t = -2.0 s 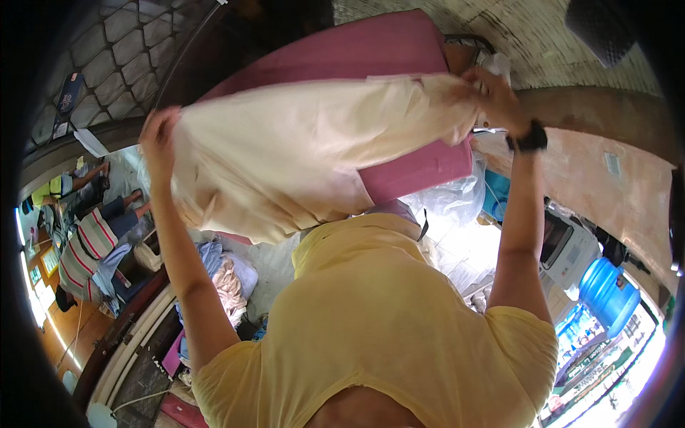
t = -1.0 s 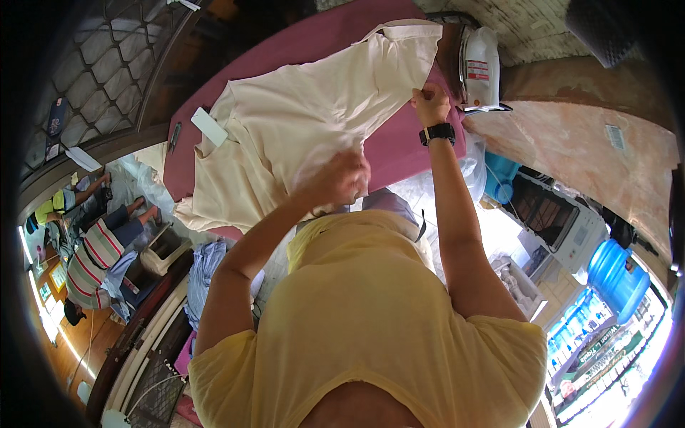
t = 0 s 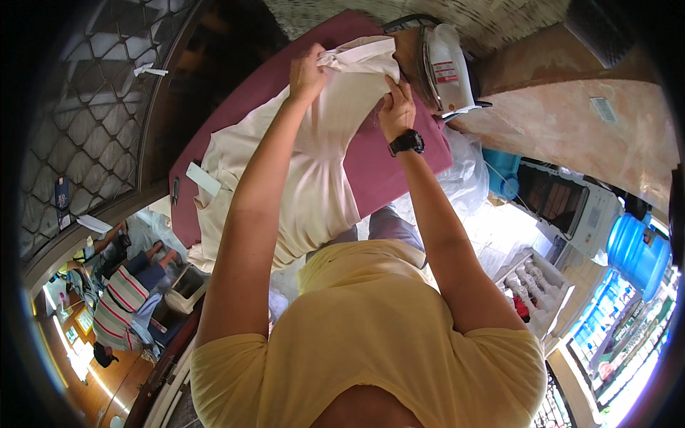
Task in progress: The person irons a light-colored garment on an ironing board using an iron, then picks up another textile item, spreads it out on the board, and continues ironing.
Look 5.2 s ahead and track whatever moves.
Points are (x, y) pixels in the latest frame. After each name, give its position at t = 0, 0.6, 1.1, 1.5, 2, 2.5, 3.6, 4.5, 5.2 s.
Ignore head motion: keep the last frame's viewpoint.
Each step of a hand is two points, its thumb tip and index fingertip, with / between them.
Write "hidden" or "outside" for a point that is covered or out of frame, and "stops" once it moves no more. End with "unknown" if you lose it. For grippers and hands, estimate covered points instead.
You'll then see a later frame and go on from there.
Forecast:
cream blouse with tag: (300, 171) (304, 177) (284, 178) (263, 169) (274, 163) (269, 168) (284, 179) (281, 186) (282, 187)
white electric iron: (447, 70) (447, 70) (447, 70) (447, 70) (447, 70) (444, 63) (314, 101) (274, 122) (291, 133)
left hand: (327, 69)/(323, 50) (333, 98)/(337, 88) (258, 111)/(251, 111) (324, 108)/(329, 92) (377, 110)/(382, 86) (388, 113)/(397, 93) (261, 115)/(254, 105) (238, 108)/(240, 104) (233, 99)/(246, 110)
right hand: (391, 96)/(386, 79) (401, 92)/(408, 77) (320, 109)/(330, 76) (361, 97)/(364, 81) (404, 84)/(412, 84) (447, 49)/(462, 60) (304, 106)/(332, 90) (261, 119)/(287, 102) (286, 131)/(303, 119)

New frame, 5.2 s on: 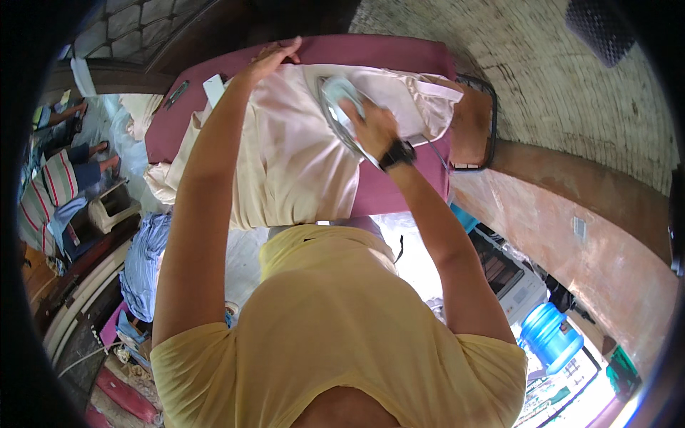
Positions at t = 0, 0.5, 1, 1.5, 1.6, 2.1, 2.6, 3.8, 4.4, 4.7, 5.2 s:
white electric iron: (345, 110) (412, 131) (422, 127) (416, 150) (413, 149) (331, 82) (347, 104) (415, 138) (353, 121) (323, 81) (454, 177)
left hand: (298, 42)/(294, 59) (304, 42)/(293, 61) (299, 43)/(285, 55) (299, 74)/(287, 61) (300, 69)/(291, 54) (285, 39)/(284, 53) (292, 41)/(290, 47) (289, 40)/(286, 46) (302, 42)/(295, 48) (288, 41)/(290, 49) (286, 63)/(285, 56)
right hand: (342, 105)/(355, 104) (416, 120)/(427, 125) (432, 112)/(432, 129) (423, 140)/(424, 146) (416, 149)/(423, 147) (319, 68)/(335, 71) (341, 98)/(355, 105) (418, 134)/(424, 134) (348, 115)/(362, 121) (314, 67)/(338, 71) (465, 163)/(466, 176)

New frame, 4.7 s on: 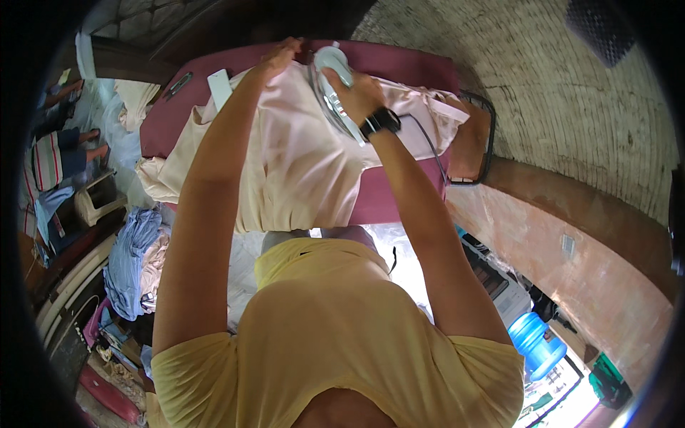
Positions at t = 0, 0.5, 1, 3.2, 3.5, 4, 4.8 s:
cream blouse with tag: (289, 150) (282, 147) (293, 158) (102, 184) (231, 134) (243, 137) (241, 143)
white electric iron: (334, 88) (456, 196) (473, 161) stops
left hand: (298, 42)/(298, 50) (294, 65)/(294, 57) (283, 137)/(280, 130) (126, 382)/(120, 378) (227, 300)/(225, 294) (315, 219)/(308, 200) (322, 193)/(327, 173)
right hand: (327, 73)/(348, 78) (463, 178)/(462, 190) (487, 130)/(476, 149) outside (417, 25)/(407, 14) (395, 70)/(412, 60) (397, 88)/(415, 90)

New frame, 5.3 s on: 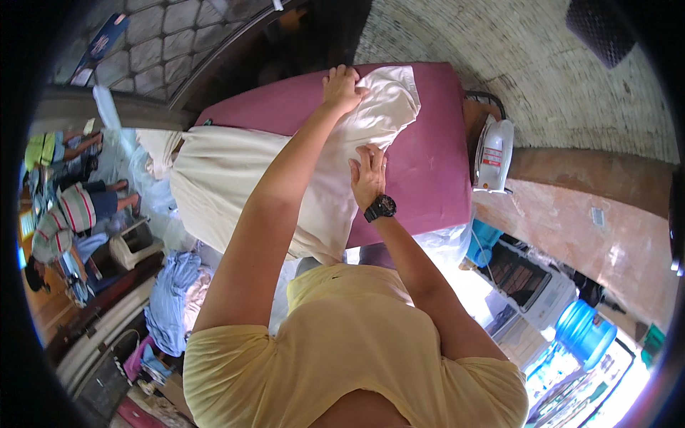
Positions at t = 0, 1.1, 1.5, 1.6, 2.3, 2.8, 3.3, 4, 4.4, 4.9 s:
cream blouse with tag: (252, 177) (297, 191) (288, 192) stops
white electric iron: (493, 155) (496, 155) (344, 144) (335, 136) (364, 119) (367, 108) (348, 115) (330, 105) (311, 123) (305, 127)
left hand: (362, 84)/(354, 75) (371, 113)/(375, 102) (357, 51)/(359, 50) (364, 56)/(363, 53) (371, 55)/(378, 43) (335, 96)/(327, 95) (319, 100)/(313, 100) (281, 104)/(283, 103) (278, 95)/(281, 96) (272, 91)/(276, 92)
right hand: (353, 164)/(358, 150) (502, 138)/(498, 154) (341, 142)/(352, 140) (318, 139)/(335, 139) (362, 96)/(364, 111) (367, 86)/(364, 107) (341, 95)/(347, 116) (318, 84)/(330, 100) (297, 112)/(312, 121) (291, 115)/(308, 126)

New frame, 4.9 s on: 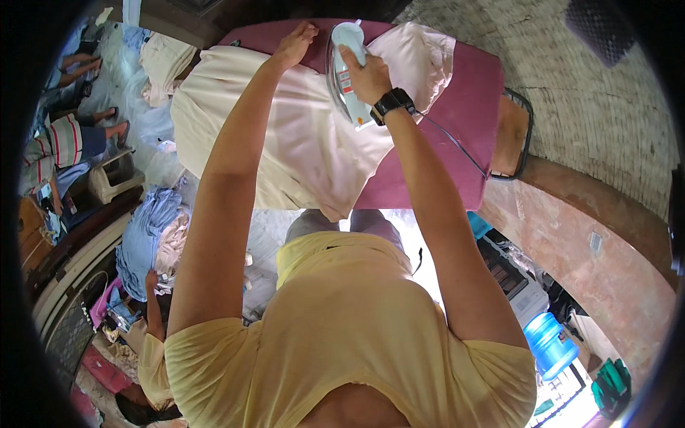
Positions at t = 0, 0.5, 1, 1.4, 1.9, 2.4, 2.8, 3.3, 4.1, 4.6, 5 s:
cream blouse with tag: (294, 134) (294, 134) (294, 134) (294, 134) (320, 142) (313, 138) (293, 133) (293, 133) (312, 131) (298, 125) (270, 140)
white electric iron: (350, 73) (372, 135) (395, 126) (383, 108) (402, 137) (395, 102) (382, 107) (355, 110) (512, 172) (516, 146) (521, 152)
left hand: (315, 28)/(317, 31) (316, 31)/(316, 38) (318, 30)/(315, 39) (371, 27)/(368, 16) (448, 66)/(464, 65) (417, 29)/(418, 22) (326, 41)/(318, 44) (321, 36)/(317, 48) (279, 73)/(281, 60) (270, 68)/(267, 56) (259, 54)/(256, 40)
right hand: (342, 55)/(351, 73) (367, 134)/(375, 139) (396, 105)/(397, 110) (372, 101)/(378, 114) (397, 130)/(396, 141) (389, 86)/(384, 97) (379, 87)/(379, 92) (351, 86)/(355, 97) (519, 153)/(514, 160) (523, 124)/(524, 136) (340, 185)/(355, 179)

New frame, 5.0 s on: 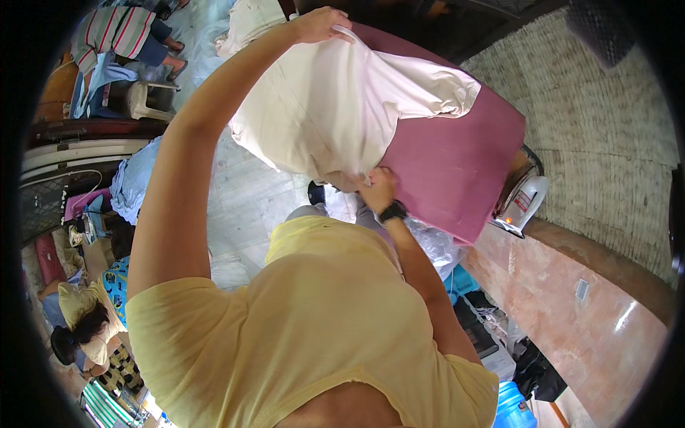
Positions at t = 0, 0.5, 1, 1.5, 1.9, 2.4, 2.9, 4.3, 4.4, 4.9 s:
cream blouse with tag: (321, 107) (252, 123) (357, 121) (383, 129) (384, 124) (393, 130) (396, 186) (108, 94) (114, 85) (148, 73)
left hand: (344, 40)/(345, 29) outside (240, 16)/(258, 11) (270, 97)/(269, 93) (350, 157)/(357, 142) (281, 108)/(271, 104) (196, 106)/(190, 87) (47, 145)/(43, 142) (53, 142)/(49, 139) (84, 135)/(82, 137)
right hand: (359, 174)/(373, 175) (416, 178)/(416, 161) outside (428, 203)/(439, 211) (435, 201)/(435, 202) (487, 182)/(483, 169) unknown

